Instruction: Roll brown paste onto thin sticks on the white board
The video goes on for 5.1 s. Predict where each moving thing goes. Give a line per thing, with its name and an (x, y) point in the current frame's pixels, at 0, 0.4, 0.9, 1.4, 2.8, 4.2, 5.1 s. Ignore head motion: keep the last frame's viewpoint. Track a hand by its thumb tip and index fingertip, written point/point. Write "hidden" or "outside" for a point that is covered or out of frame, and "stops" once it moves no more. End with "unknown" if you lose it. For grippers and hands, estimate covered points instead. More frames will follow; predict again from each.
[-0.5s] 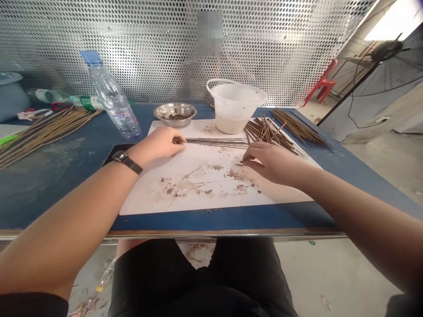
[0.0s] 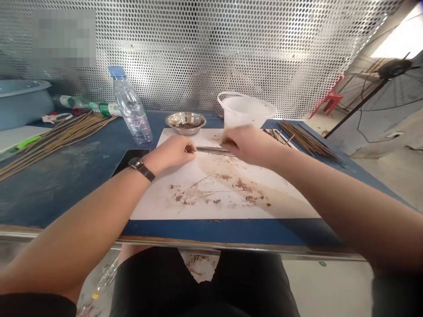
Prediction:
left hand: (195, 156)/(193, 156) (194, 157)/(193, 157) (199, 151)/(193, 159) (206, 150)/(209, 147) (222, 158)/(210, 160) (215, 158)/(215, 156) (218, 170)/(217, 161)

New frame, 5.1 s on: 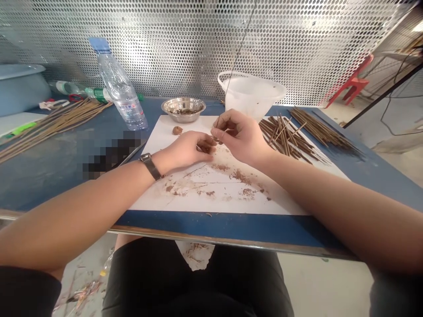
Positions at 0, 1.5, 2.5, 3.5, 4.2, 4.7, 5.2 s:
thin wooden stick: (235, 65) (235, 76) (242, 116) (247, 109) (243, 111) (238, 112) (239, 112)
small piece of brown paste: (207, 145) (208, 144) (199, 135) (216, 126) (214, 130) stops
left hand: (215, 160)/(215, 151) (215, 154)/(214, 152) (209, 141)/(208, 140) (213, 137)/(209, 135) (213, 134)/(201, 140) (209, 132)/(197, 139) (208, 134)/(197, 140)
right hand: (210, 130)/(219, 132) (211, 132)/(220, 140) (226, 103)/(235, 123) (235, 96)/(247, 114) (224, 105)/(237, 114) (228, 103)/(235, 115) (233, 100)/(236, 116)

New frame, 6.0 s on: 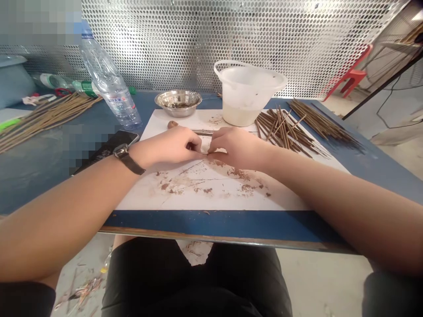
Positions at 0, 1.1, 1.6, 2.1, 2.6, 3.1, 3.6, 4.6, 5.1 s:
left hand: (203, 158)/(192, 160) (199, 144)/(194, 146) (199, 145)/(194, 147) (199, 145)/(194, 149) (199, 147)/(195, 148) (199, 148)/(196, 147) (200, 146)/(195, 146) (201, 144)/(197, 146) (206, 143)/(187, 147)
right hand: (212, 155)/(214, 159) (204, 193)/(209, 171) (193, 179)/(204, 154) (197, 160)/(205, 139) (190, 194)/(205, 156) (184, 198)/(201, 161) unknown

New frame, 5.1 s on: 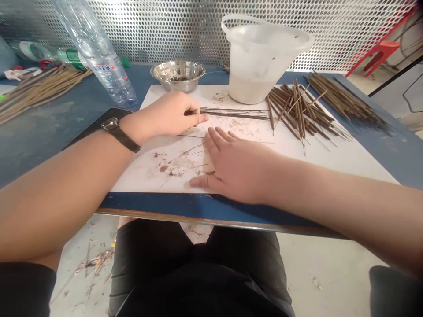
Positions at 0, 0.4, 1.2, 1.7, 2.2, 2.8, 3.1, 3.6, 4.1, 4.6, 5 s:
thin wooden stick: (225, 139) (224, 132) (220, 138) (221, 139) (218, 135) (221, 131) (220, 122) (220, 121) (224, 128) (225, 129) (237, 137)
small piece of brown paste: hidden hidden hidden hidden hidden hidden (219, 121) (238, 122) (221, 128) (215, 129) hidden
left hand: (208, 121)/(187, 126) (213, 112)/(192, 117) (197, 53)/(164, 91) (167, 38)/(199, 81) (191, 58)/(207, 94) (210, 114)/(200, 122) (209, 123)/(201, 127) (198, 127)/(196, 129) (206, 133)/(205, 134) (204, 135)/(200, 136) (190, 134)/(187, 134)
right hand: (184, 181)/(202, 136) (188, 159)/(200, 125) (182, 175)/(198, 138) (186, 170)/(202, 135) (184, 165)/(198, 132) (215, 129)/(212, 134) (215, 123)/(209, 125) (232, 124)/(238, 129) (214, 130)/(218, 137) (209, 133)/(209, 137) (180, 186)/(190, 143)

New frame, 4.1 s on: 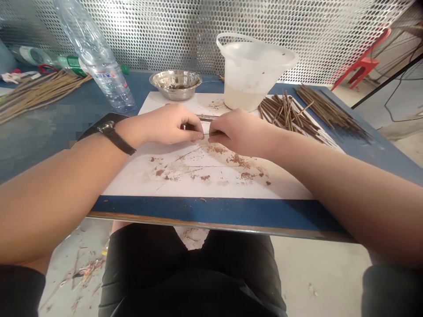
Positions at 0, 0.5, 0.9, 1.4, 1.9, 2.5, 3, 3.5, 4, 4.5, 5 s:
thin wooden stick: (219, 135) (221, 136) (231, 144) (232, 144) (231, 143) (229, 144) (232, 143) (233, 141) (230, 139) (225, 141) (213, 146)
small piece of brown paste: (216, 135) (211, 136) hidden hidden hidden hidden hidden hidden (210, 138) (202, 140) hidden
left hand: (202, 139)/(201, 140) (200, 141)/(197, 142) (187, 140)/(184, 139) (191, 136)/(188, 135) (190, 145)/(187, 144) (181, 145)/(173, 145) (191, 136)/(185, 138) (193, 138)/(186, 138) (192, 137)/(188, 137) (191, 132)/(186, 132) (193, 129)/(187, 132)
right hand: (210, 136)/(214, 143) (205, 140)/(205, 143) (176, 190)/(187, 149) (176, 178)/(192, 149) (193, 146)/(196, 145) (186, 162)/(193, 144) (170, 168)/(190, 135) (179, 166)/(195, 134) (201, 147)/(207, 135) (215, 141)/(222, 148) (170, 196)/(181, 155)

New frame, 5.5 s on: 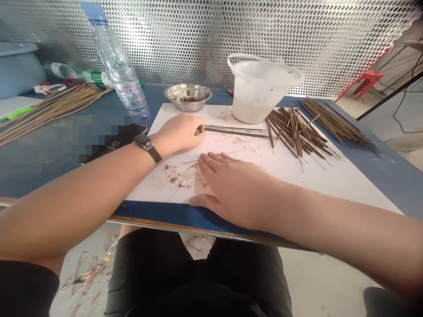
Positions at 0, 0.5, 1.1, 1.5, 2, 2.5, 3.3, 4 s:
left hand: (205, 136)/(200, 138) (200, 131)/(200, 134) (196, 129)/(195, 133) (194, 131)/(195, 133) (196, 133)/(195, 133) stops
right hand: (185, 195)/(195, 160) (186, 201)/(200, 165) (189, 191)/(202, 156) (184, 194)/(200, 156) (180, 203)/(200, 158) (179, 193)/(198, 154) (181, 200)/(199, 157) (183, 192)/(197, 153)

